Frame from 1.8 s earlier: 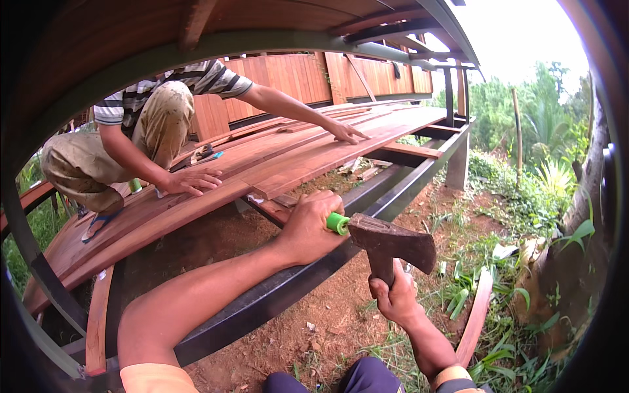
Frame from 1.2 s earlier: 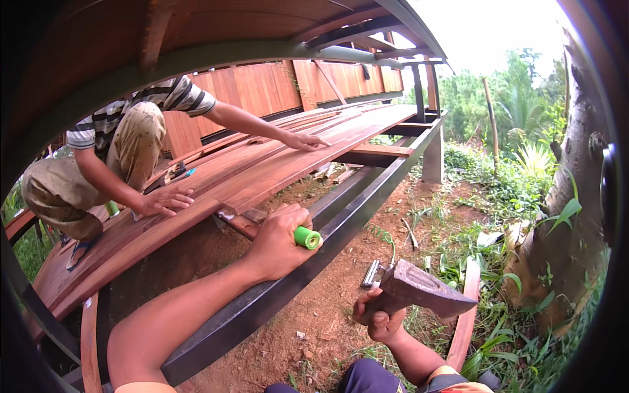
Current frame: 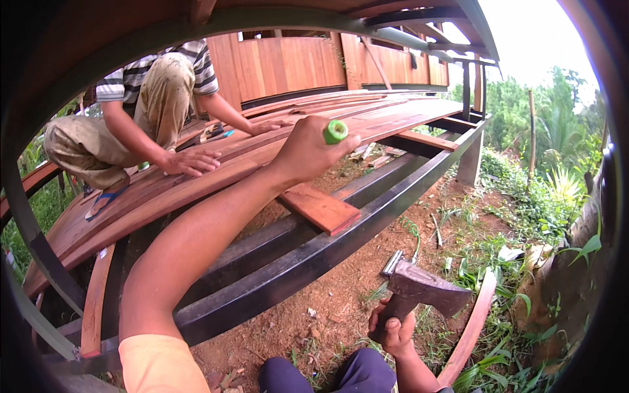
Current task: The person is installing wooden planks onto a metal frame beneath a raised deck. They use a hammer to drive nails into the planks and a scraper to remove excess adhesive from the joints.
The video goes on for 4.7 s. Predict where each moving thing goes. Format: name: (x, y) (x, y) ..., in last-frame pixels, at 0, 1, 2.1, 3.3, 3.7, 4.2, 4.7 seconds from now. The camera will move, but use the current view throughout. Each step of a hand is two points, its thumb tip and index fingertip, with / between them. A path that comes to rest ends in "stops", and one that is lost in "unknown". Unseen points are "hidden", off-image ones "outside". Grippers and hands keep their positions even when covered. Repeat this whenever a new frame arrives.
hatchet with dark handle: (409, 297) (423, 242) (385, 137) (352, 91) (350, 97) (428, 155) (490, 236)
chisel with green handle: (332, 134) (360, 205) (360, 175) hidden (353, 157) (291, 130) (460, 156)
left hand: (361, 132)/(332, 145) (371, 212)/(351, 198) (373, 194)/(360, 182) (360, 151)/(352, 148) (361, 171)/(364, 163) (331, 109)/(307, 124) (472, 168)/(465, 155)
right hand: (394, 321)/(383, 300) (398, 271)/(399, 255) (371, 193)/(384, 182) (335, 137)/(351, 123) (345, 170)/(356, 154) (411, 204)/(414, 200) (487, 260)/(469, 259)

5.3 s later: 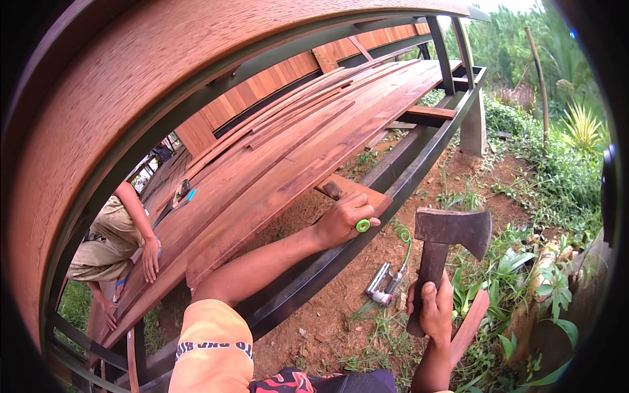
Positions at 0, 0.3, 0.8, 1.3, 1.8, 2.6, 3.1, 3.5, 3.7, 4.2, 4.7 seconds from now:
hatchet with dark handle: (437, 248) (438, 235) (426, 263) (425, 261) (418, 260) (388, 246) (429, 276) (392, 205) (364, 174) (370, 153) (441, 283)
chisel with green handle: (356, 218) (359, 202) (366, 193) (367, 191) (365, 193) (364, 190) (365, 190) (361, 192) (353, 175) (373, 168) (356, 221)
left hand: (380, 225)/(363, 218) (381, 222)/(359, 213) (395, 217)/(365, 211) (393, 216)/(362, 211) (393, 217)/(366, 209) (378, 207)/(358, 210) (372, 209)/(359, 211) (369, 209)/(361, 203) (366, 200)/(360, 188) (378, 192)/(367, 187) (394, 320)/(371, 293)
right hand: (431, 281)/(419, 273) (436, 260)/(425, 257) (406, 281)/(405, 263) (411, 280)/(404, 270) (405, 279)/(398, 272) (376, 267)/(386, 259) (400, 283)/(397, 269) (363, 233)/(375, 220) (347, 212)/(353, 200) (359, 191)/(368, 181) (422, 295)/(426, 296)

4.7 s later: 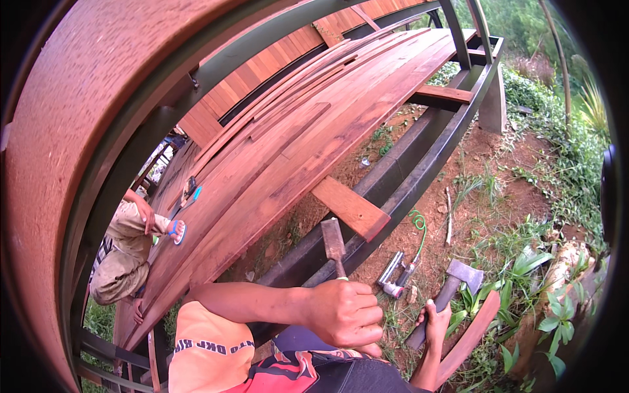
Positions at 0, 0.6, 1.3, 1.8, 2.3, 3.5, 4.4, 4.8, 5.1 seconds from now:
hatchet with dark handle: (451, 287) (431, 326) (457, 344) (451, 344) (467, 334) stops
chisel with green handle: (337, 257) (273, 174) (257, 179) stops
left hand: (376, 352)/(354, 325) (277, 182)/(273, 178) (294, 175)/(309, 176) (280, 298)/(274, 283) (288, 330)/(275, 322) (291, 330)/(277, 321) (301, 322)/(269, 310) (307, 321)/(275, 302) outside/(212, 389)
right hand: (429, 300)/(434, 300) (418, 339)/(424, 336) (440, 350)/(447, 351) (433, 355)/(441, 359) (454, 349)/(468, 347) (426, 363)/(442, 357) (476, 336)/(491, 333) (458, 335)/(475, 330) (407, 365)/(420, 354)

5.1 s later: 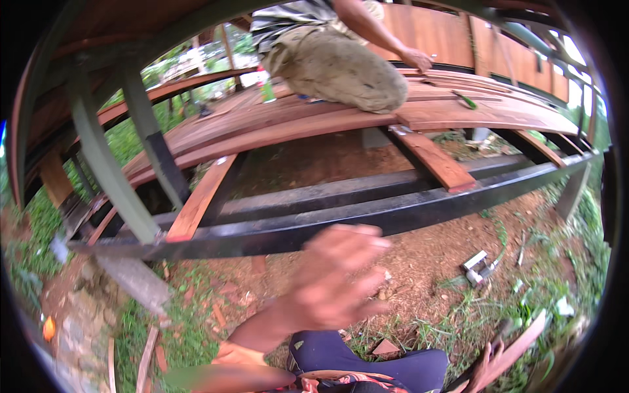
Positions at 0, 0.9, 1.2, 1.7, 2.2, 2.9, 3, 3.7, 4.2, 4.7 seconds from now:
left hand: (385, 308)/(373, 272) (142, 249)/(135, 245) (144, 248)/(138, 242) outside outside/(336, 380) (146, 229)/(141, 240) (148, 231)/(142, 242) (138, 236)/(137, 248) (136, 240)/(136, 245) (136, 243)/(138, 243)
right hand: (488, 342)/(496, 336) (448, 326)/(446, 322) (345, 349)/(349, 333) (253, 153)/(256, 149) (239, 156)/(241, 151) (241, 160)/(244, 162) (239, 161)/(243, 163) (233, 164)/(238, 166) (227, 167)/(230, 164) (233, 164)/(238, 170)

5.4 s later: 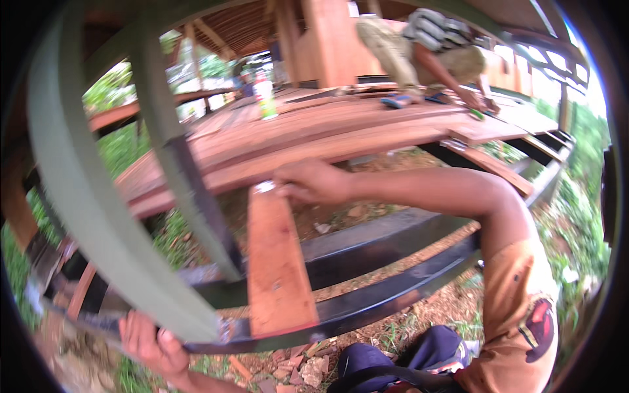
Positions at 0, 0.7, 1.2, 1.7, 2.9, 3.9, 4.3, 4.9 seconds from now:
left hand: (166, 329)/(152, 312) (156, 325)/(153, 319) (163, 333)/(155, 313) (162, 335)/(152, 311) (91, 282)/(89, 274) (161, 283)/(167, 292) (228, 323)/(199, 311) (247, 341)/(213, 310)
right hand: (278, 195)/(281, 190) (270, 196)/(272, 194) (271, 198)/(276, 200) (271, 195)/(272, 190) (425, 211)/(421, 199) (431, 349)/(438, 346) (447, 358)/(462, 345) (201, 308)/(210, 305)

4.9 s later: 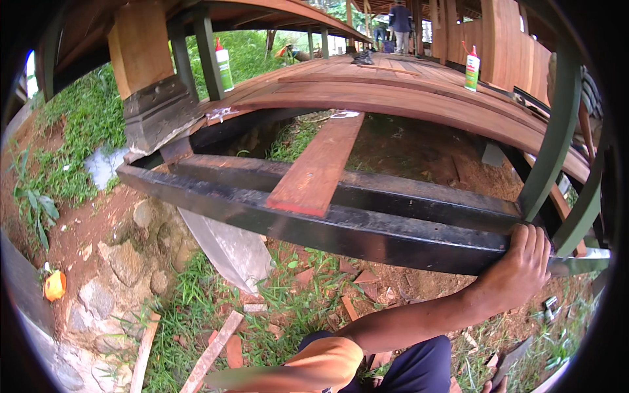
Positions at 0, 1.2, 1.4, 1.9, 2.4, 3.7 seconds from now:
hatchet with dark handle: (509, 364) (411, 325) (419, 352) (519, 229) (384, 120) (372, 97)
left hand: (540, 272)/(527, 241) (199, 167)/(196, 163) (201, 184)/(192, 183) (234, 209)/(209, 185) (234, 206)/(204, 197) (228, 209)/(203, 201)
right hand: (518, 238)/(522, 237) (404, 346)/(409, 333) (419, 375)/(420, 357) (481, 306)/(517, 239) (380, 120)/(392, 110) (366, 101)/(390, 114)

